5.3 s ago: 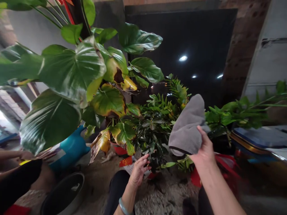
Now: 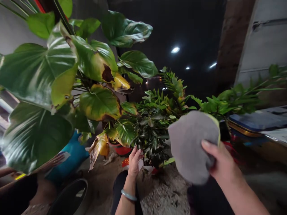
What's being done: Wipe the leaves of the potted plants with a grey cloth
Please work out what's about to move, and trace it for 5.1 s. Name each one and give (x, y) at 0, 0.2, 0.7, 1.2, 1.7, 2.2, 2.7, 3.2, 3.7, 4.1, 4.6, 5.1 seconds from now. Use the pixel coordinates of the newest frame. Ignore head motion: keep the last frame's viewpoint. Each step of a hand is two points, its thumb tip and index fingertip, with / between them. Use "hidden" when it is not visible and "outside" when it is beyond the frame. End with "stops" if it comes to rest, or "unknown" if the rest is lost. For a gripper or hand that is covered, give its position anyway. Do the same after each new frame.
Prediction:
grey cloth with yellow-green backing: (193, 145) (174, 139) (180, 179) (177, 175) (166, 142) (174, 149) (184, 160) (177, 157) (182, 177) (171, 147) (162, 140) (145, 133)
left hand: (142, 148)/(140, 146) (142, 149)/(140, 148) (163, 172)/(163, 166) (179, 172)/(171, 165) (172, 142)/(161, 134) (175, 147)/(170, 141) (183, 153)/(181, 148) (180, 153)/(176, 149) (183, 174)/(182, 170) (174, 149)/(171, 146) (164, 147)/(162, 143) (151, 142)/(147, 140)
right hand: (193, 144)/(188, 136) (178, 139)/(179, 137) (188, 181)/(183, 169) (187, 176)/(181, 162) (178, 154)/(184, 155) (181, 145)/(183, 147) unknown

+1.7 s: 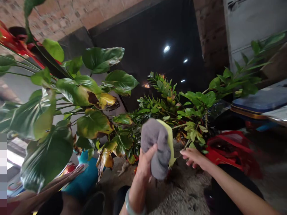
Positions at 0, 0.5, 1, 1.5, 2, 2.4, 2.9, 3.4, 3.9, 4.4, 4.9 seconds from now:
grey cloth with yellow-green backing: (157, 146) (166, 152) (175, 162) (170, 160) (178, 180) (166, 151) (155, 145) (137, 142) (126, 151) (121, 145) (118, 147)
left hand: (159, 146)/(154, 140) (165, 150)/(164, 145) (172, 156)/(173, 150) (171, 156)/(170, 151) (178, 176)/(178, 172) (167, 152)/(167, 149) (156, 152)/(156, 149) (143, 150)/(141, 148) (132, 154)/(129, 153) (124, 148)/(121, 146) (121, 147)/(120, 144)
right hand: (179, 155)/(185, 155) (181, 146)/(183, 147) unknown

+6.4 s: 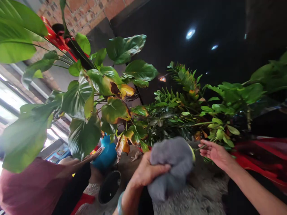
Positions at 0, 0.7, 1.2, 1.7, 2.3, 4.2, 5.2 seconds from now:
grey cloth with yellow-green backing: (171, 166) (173, 120) (179, 117) (189, 131) (197, 140) hidden (144, 143)
left hand: (167, 164)/(166, 155) (177, 125)/(174, 123) (183, 120)/(180, 117) (191, 132)/(189, 126) (196, 139)/(195, 134) unknown
right hand: (202, 143)/(203, 142) (203, 139)/(202, 140) (204, 140)/(204, 142) (203, 143)/(204, 144) (205, 143)/(208, 146) (202, 141)/(200, 138) (200, 141)/(197, 138)

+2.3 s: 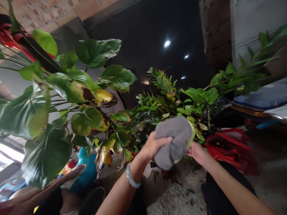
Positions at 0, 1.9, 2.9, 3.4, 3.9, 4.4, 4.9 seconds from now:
grey cloth with yellow-green backing: (174, 141) hidden (127, 151) (124, 146) (120, 143) (147, 152) (166, 156)
right hand: (182, 142)/(185, 144) (181, 140)/(179, 138) (179, 140)/(176, 138) (179, 141)/(178, 138) stops

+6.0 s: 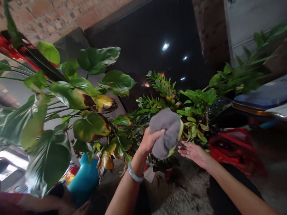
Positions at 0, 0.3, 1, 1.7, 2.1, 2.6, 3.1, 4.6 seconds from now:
grey cloth with yellow-green backing: (166, 132) (174, 142) (181, 167) (175, 152) (183, 186) (175, 188) (172, 196) (130, 157)
left hand: (166, 131)/(165, 126) (175, 142)/(175, 138) (180, 165)/(180, 159) (174, 153)/(173, 146) (181, 183)/(183, 176) (174, 187)/(177, 179) (168, 195)/(169, 186) (134, 161)/(133, 159)

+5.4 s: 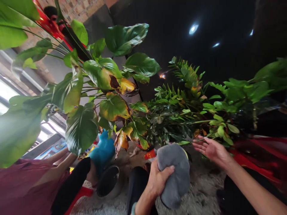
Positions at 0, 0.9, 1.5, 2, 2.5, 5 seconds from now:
grey cloth with yellow-green backing: (174, 173) (148, 137) (165, 131) (175, 113) (184, 112) (173, 178)
left hand: (172, 164)/(168, 157) (154, 139)/(151, 138) (171, 139)/(166, 137) (179, 119)/(176, 117) (188, 116)/(184, 114) (171, 175)/(171, 170)
right hand: (201, 139)/(199, 137) (202, 138)/(199, 136) (202, 138)/(199, 136) (204, 138)/(201, 137) (202, 139)/(202, 140) (198, 145)/(200, 144)

